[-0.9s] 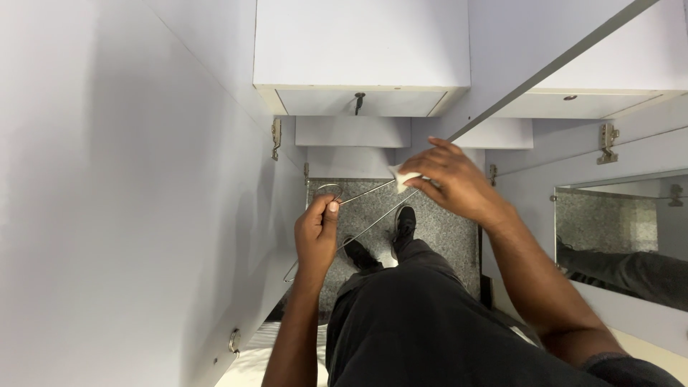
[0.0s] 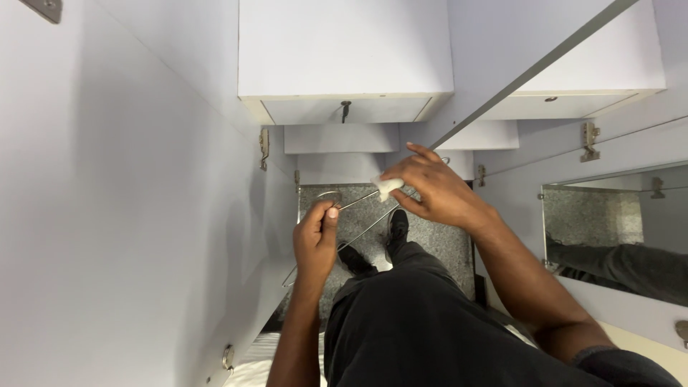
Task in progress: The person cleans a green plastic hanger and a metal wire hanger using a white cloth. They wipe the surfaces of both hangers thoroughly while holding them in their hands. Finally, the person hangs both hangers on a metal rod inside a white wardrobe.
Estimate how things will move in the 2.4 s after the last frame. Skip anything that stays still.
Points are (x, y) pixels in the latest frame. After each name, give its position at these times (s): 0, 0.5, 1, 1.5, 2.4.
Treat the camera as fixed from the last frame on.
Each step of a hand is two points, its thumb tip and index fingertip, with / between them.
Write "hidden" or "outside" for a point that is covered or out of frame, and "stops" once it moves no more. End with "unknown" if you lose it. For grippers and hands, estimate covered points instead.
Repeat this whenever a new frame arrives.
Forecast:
metal wire hanger: (361, 217) (366, 222) (357, 218) (369, 226) (568, 201)
small white cloth: (388, 187) (388, 194) (426, 157) (449, 201) (662, 224)
left hand: (336, 209)/(337, 204) (342, 209)/(343, 208) (329, 214)/(332, 210) (343, 209)/(344, 210) (468, 171)/(462, 167)
right hand: (395, 196)/(388, 179) (390, 199)/(385, 183) (427, 163)/(424, 154) (435, 198)/(437, 195) (639, 222)/(633, 221)

